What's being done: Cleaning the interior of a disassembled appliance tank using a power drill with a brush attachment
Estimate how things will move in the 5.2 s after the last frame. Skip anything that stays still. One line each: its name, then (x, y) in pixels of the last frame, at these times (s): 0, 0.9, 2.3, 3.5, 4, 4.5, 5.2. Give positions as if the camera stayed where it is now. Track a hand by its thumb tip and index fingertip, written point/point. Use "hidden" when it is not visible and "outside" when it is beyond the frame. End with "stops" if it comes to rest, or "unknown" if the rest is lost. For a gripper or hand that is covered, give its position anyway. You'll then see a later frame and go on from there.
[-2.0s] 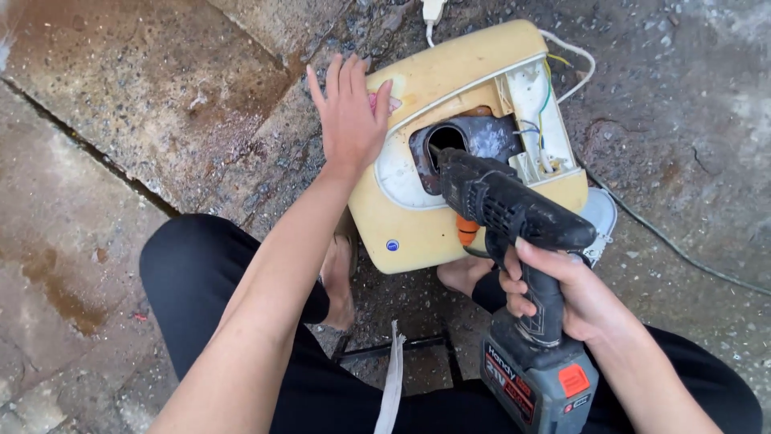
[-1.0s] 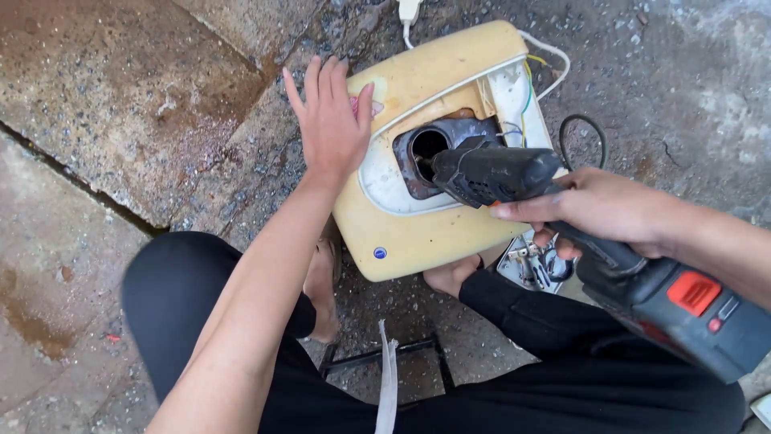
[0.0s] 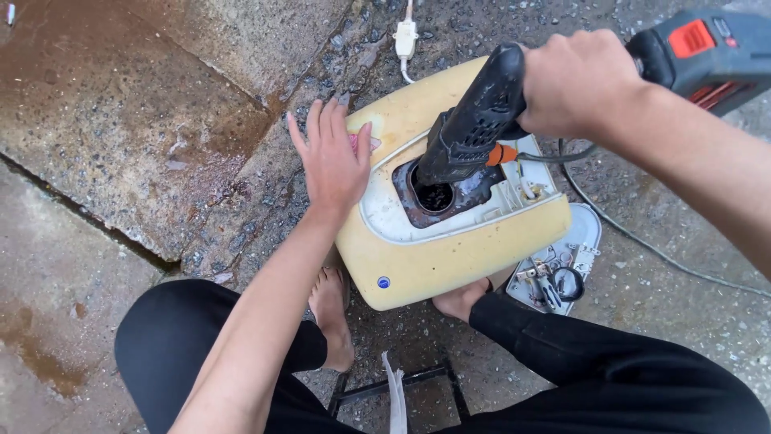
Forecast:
black cordless power tool with battery: (524, 102) (433, 76) (310, 164) (308, 184) (388, 143) (497, 138) (544, 172)
left hand: (369, 125)/(345, 106) (358, 125)/(335, 111) (374, 126)/(349, 106) (362, 125)/(352, 103) (348, 132)/(336, 105) (351, 126)/(344, 108) (351, 124)/(343, 105)
right hand: (542, 97)/(557, 88) (430, 83)/(403, 60) (310, 202)/(312, 201) (335, 212)/(320, 212) (393, 145)/(360, 153) (507, 113)/(497, 100) (543, 182)/(554, 151)

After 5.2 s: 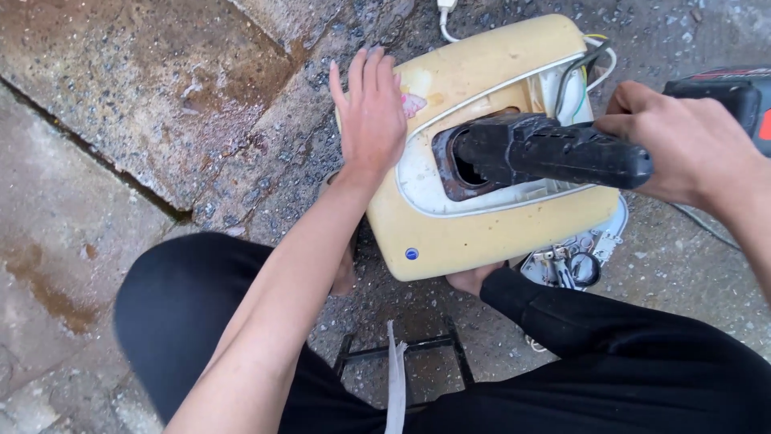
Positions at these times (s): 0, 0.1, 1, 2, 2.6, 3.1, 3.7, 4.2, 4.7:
black cordless power tool with battery: (602, 151) (605, 151) (637, 152) (658, 174) (658, 167) (693, 185) (590, 260) (579, 285) (547, 285)
left hand: (397, 79)/(389, 57) (398, 78)/(390, 58) (402, 76)/(394, 58) (405, 74)/(395, 59) (406, 74)/(396, 59) (406, 73)/(396, 57) (411, 68)/(400, 56) (414, 70)/(404, 62) (420, 68)/(408, 60)
right hand: (601, 161)/(616, 128) (610, 166)/(614, 133) (660, 170)/(635, 124) (660, 181)/(654, 149) (644, 171)/(646, 140) (685, 191)/(688, 153) (614, 288)/(600, 258) (521, 303)/(558, 326) (511, 321)/(529, 307)

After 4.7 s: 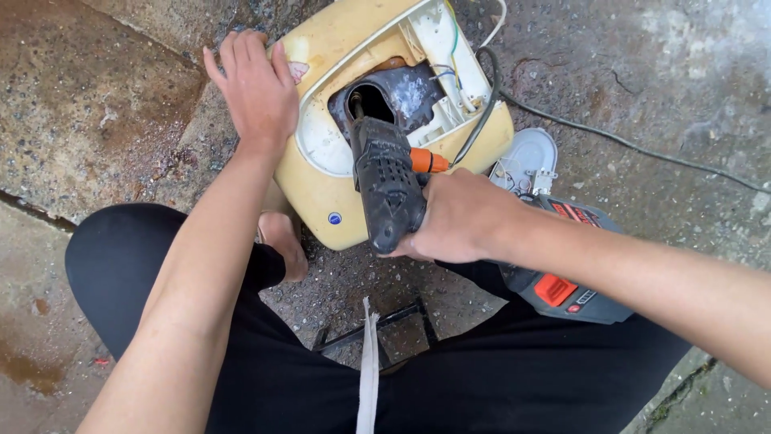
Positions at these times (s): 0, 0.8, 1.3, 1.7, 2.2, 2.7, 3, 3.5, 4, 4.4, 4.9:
black cordless power tool with battery: (428, 211) (423, 208) (425, 209) (418, 206) (422, 198) (416, 198) (415, 197) (427, 183) (462, 162) (467, 171) (463, 190)
left hand: (276, 44)/(266, 40) (278, 43)/(269, 40) (274, 54)/(265, 53) (259, 51)/(257, 44) (294, 229)/(290, 227) (299, 241)/(285, 231) stops
right hand: (397, 253)/(422, 238) (383, 239)/(411, 232) (381, 234)/(422, 230) (381, 234)/(421, 237) (371, 230)/(420, 236) (375, 223)/(423, 231) (375, 221)/(417, 233) (376, 198)/(410, 226) (421, 169)/(427, 182) (422, 185)/(424, 210) (422, 206)/(438, 225)

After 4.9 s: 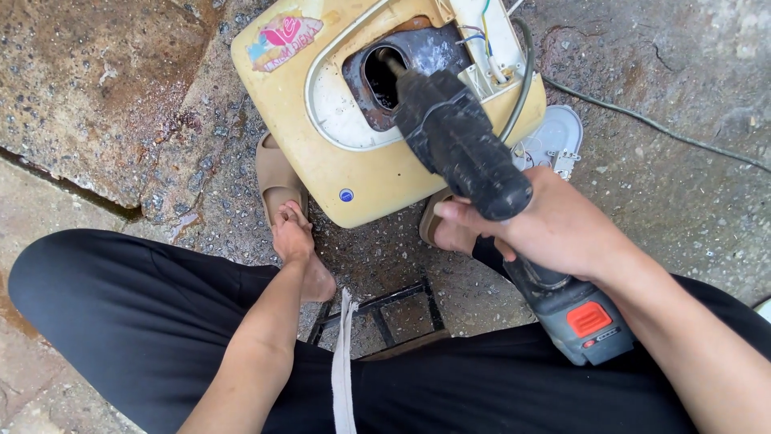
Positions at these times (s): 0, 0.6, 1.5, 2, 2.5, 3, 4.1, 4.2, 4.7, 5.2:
black cordless power tool with battery: (500, 199) (478, 215) (466, 228) (469, 227) (472, 226) (477, 220) (437, 223) (419, 219) (355, 202) (336, 215)
left hand: (308, 224)/(289, 209) (306, 223)/(289, 210) (312, 225)/(299, 214) (314, 224)/(297, 211) (314, 225)/(296, 209) (316, 224)/(299, 209) (299, 224)/(302, 212) (301, 225)/(299, 211) (305, 223)/(303, 211) (277, 238)/(288, 203)
right hand: (451, 213)/(465, 235) (430, 233)/(470, 259) (425, 245)/(462, 256) (421, 247)/(464, 263) (422, 245)/(464, 263) (429, 239)/(469, 257) (398, 237)/(405, 249) (382, 228)/(393, 242) (323, 171)/(335, 181) (296, 194)/(308, 204)

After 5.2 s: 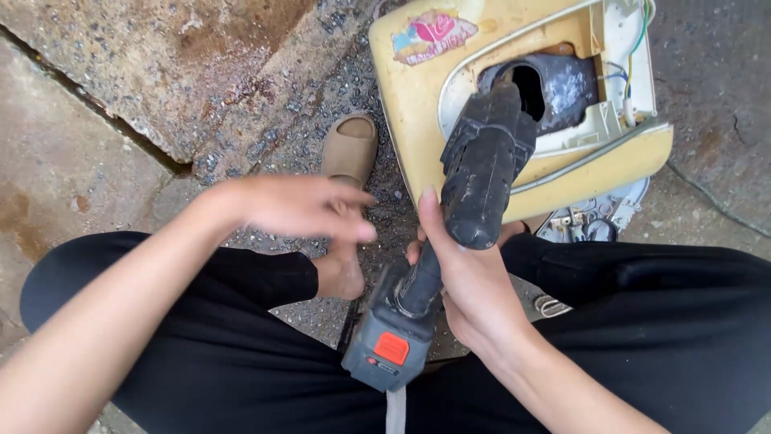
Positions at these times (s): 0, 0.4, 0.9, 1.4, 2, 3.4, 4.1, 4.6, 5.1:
black cordless power tool with battery: (458, 229) (460, 249) (465, 263) (471, 257) (477, 259) (473, 259) (475, 266) (492, 270) (495, 257)
left hand: (365, 234)/(363, 196) (447, 331)/(434, 216) (435, 342)/(453, 240) (439, 341)/(447, 235) (451, 339)/(464, 243) (420, 293)/(439, 245) (475, 311)/(472, 256) (483, 298)/(478, 256) (489, 297)/(485, 249)
right hand: (426, 200)/(422, 209) (471, 193)/(442, 233) (484, 222)/(448, 260) (487, 209)/(463, 245) (498, 224)/(468, 226) (495, 217)/(468, 250) (509, 210)/(472, 240) (515, 213)/(481, 246) (493, 217)/(485, 255)

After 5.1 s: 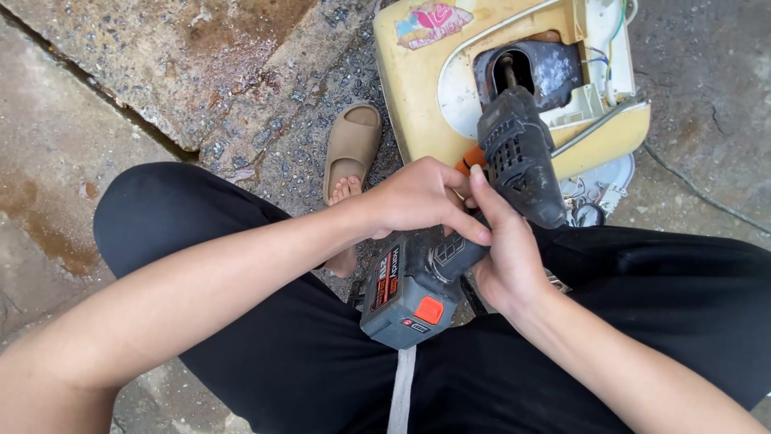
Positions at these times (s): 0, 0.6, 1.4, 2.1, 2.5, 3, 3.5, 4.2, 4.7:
black cordless power tool with battery: (488, 205) (494, 209) (495, 206) (489, 211) (488, 202) (508, 205) (501, 196) stops
left hand: (483, 239)/(479, 204) (490, 246)/(485, 213) (482, 235)/(478, 201) (406, 158)/(395, 157) (353, 203)/(350, 190) (347, 199)/(335, 178) (346, 196)/(337, 165) (344, 195)/(351, 196) (343, 196)/(348, 197)
right hand: (485, 167)/(478, 205) (490, 171)/(485, 204) (478, 169)/(476, 203) (472, 170)/(474, 203) (457, 170)/(461, 199) (505, 154)/(505, 197) (493, 165)/(491, 188) (497, 165)/(484, 165) (485, 171)/(477, 172)

